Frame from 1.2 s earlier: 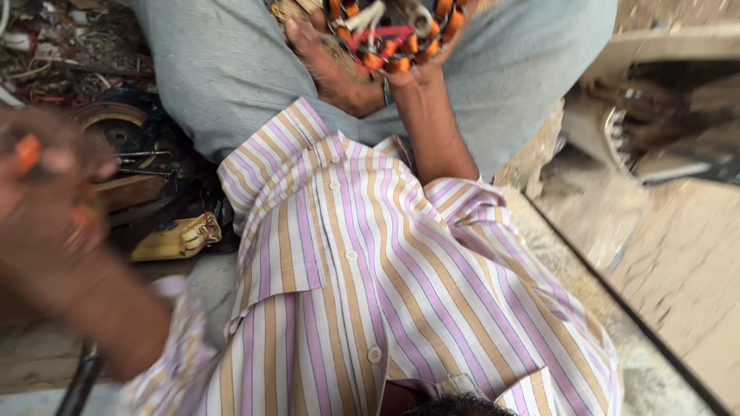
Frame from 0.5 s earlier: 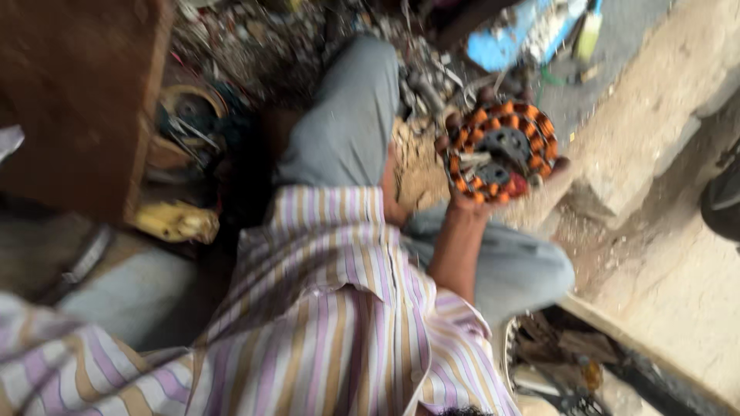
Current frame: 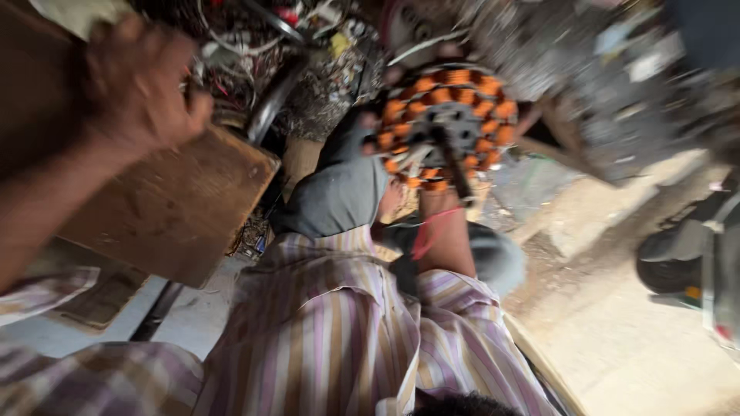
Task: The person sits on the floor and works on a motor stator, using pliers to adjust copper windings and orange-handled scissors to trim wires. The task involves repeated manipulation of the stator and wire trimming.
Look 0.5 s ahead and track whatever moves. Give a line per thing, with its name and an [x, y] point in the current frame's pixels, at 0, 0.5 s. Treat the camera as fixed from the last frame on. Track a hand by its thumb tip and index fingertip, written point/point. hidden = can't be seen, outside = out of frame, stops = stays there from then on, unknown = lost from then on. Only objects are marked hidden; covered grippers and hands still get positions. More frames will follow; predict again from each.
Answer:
motor stator with copper windings: [446, 127] [480, 205]
left hand: [216, 72]/[191, 56] [259, 111]/[259, 64]
right hand: [500, 98]/[415, 53] [591, 189]/[482, 109]

